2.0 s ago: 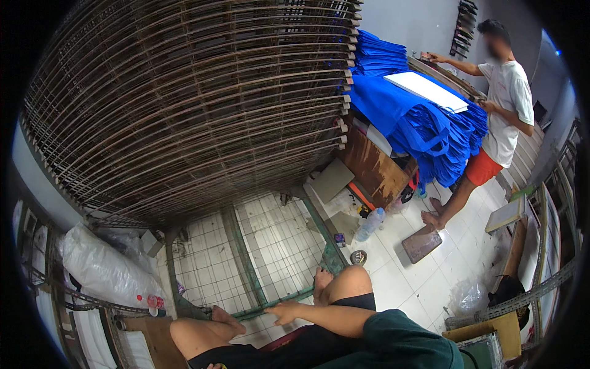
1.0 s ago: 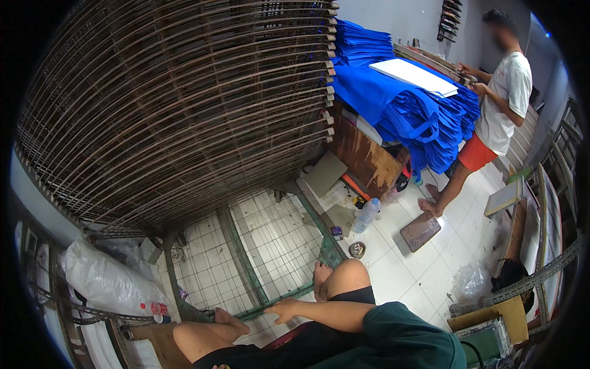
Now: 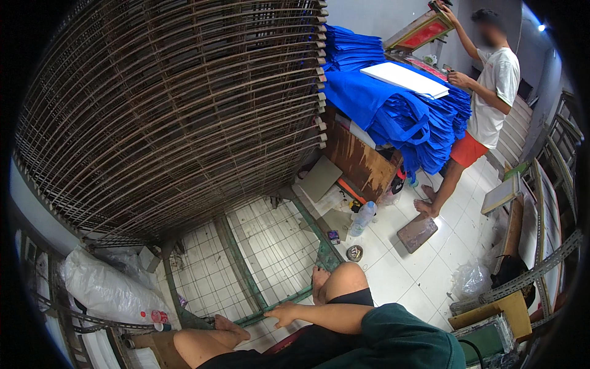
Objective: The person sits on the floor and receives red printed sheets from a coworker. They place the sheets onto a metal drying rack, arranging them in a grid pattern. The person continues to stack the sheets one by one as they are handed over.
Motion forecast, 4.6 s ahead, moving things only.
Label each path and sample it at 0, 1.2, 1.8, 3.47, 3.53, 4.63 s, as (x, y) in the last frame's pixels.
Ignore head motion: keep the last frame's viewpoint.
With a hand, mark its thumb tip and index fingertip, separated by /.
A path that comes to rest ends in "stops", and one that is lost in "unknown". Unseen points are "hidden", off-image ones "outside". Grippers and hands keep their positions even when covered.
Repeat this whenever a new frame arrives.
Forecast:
left hand: outside (295, 348)/(283, 349) (295, 347)/(284, 347) stops
right hand: (277, 329)/(265, 315) (286, 321)/(276, 308) stops

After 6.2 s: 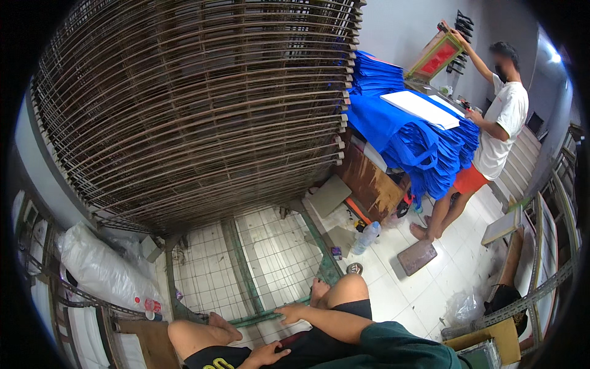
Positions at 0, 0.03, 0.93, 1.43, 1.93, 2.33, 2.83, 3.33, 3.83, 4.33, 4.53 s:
left hand: (290, 351)/(279, 348) (290, 351)/(279, 348) (290, 352)/(279, 348) (290, 351)/(279, 348) (286, 351)/(275, 347) (192, 354)/(184, 349) outside outside outside (241, 365)/(239, 360) (220, 360)/(216, 355)
right hand: (283, 324)/(274, 312) (283, 324)/(274, 312) (282, 325)/(273, 311) (282, 325)/(274, 311) (286, 329)/(282, 314) (285, 349)/(288, 340) (291, 349)/(292, 343) (309, 350)/(308, 340) (318, 340)/(313, 335) (319, 320)/(320, 311) (304, 322)/(302, 311)

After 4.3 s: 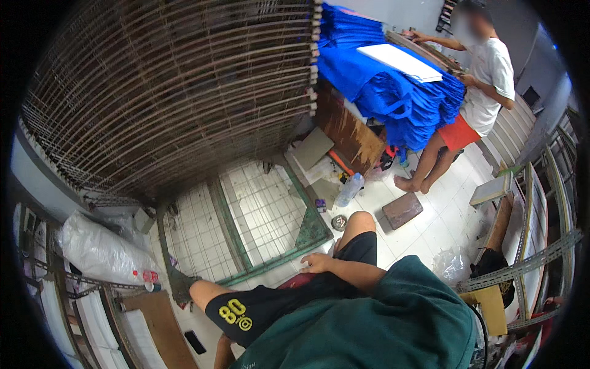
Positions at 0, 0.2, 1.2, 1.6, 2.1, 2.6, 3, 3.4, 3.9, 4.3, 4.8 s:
left hand: (233, 324)/(231, 319) (213, 321)/(209, 316) (280, 281)/(273, 261) (289, 286)/(285, 273) (276, 274)/(267, 261) (279, 278)/(270, 264) (280, 262)/(271, 254) (287, 274)/(276, 265) (288, 275)/(277, 265) (287, 276)/(277, 267) (281, 277)/(271, 270)
right hand: (300, 274)/(302, 264) (286, 276)/(284, 265) (290, 272)/(286, 262) (296, 285)/(287, 273) (285, 263)/(282, 253) (283, 262)/(280, 254) (283, 263)/(280, 255) (283, 259)/(279, 252) (283, 255)/(279, 248) (304, 225)/(297, 214) (467, 97)/(454, 99)

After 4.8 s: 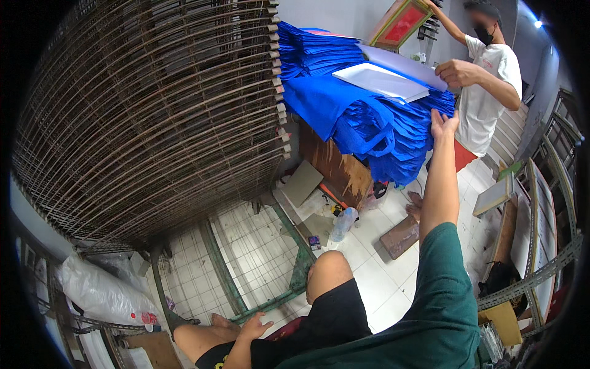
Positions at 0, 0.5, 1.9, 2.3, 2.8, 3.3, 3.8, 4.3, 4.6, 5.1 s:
red printed sheet with white border: (404, 66) (397, 87) (220, 243) (258, 208) (268, 213) (269, 218) stops
left hand: (273, 324)/(263, 316) (268, 325)/(257, 319) (219, 300)/(221, 295) (251, 278)/(257, 281) (271, 303)/(272, 308) stops
right hand: (457, 109)/(443, 113) (439, 93)/(429, 93) (303, 214)/(295, 211) (282, 204)/(282, 204) (291, 234)/(290, 234) (292, 237)/(290, 239) (290, 239)/(289, 241) (290, 241)/(292, 240) (288, 240)/(290, 241) (294, 245)/(291, 247)

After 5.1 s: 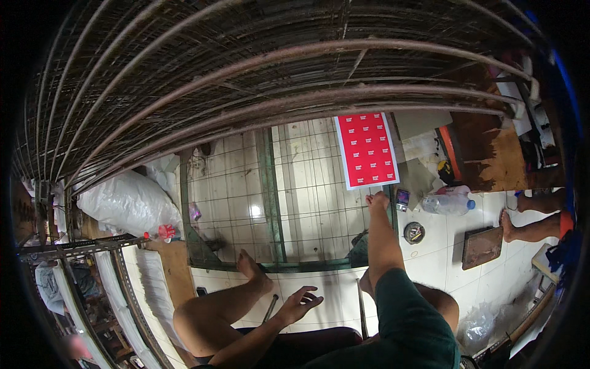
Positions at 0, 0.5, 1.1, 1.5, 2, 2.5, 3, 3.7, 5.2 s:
left hand: (324, 300)/(316, 291) (323, 362)/(325, 328) (328, 331)/(328, 302) (328, 326)/(327, 299) (325, 322)/(321, 295) (317, 314)/(312, 288) (325, 355)/(324, 325) outside outside/(286, 352)
right hand: (379, 190)/(375, 192) (350, 212)/(350, 209) (357, 304)/(361, 288) (350, 297)/(352, 282) (354, 285)/(358, 269) (355, 284)/(356, 270) (363, 298)/(366, 283) (509, 342)/(525, 316) unknown

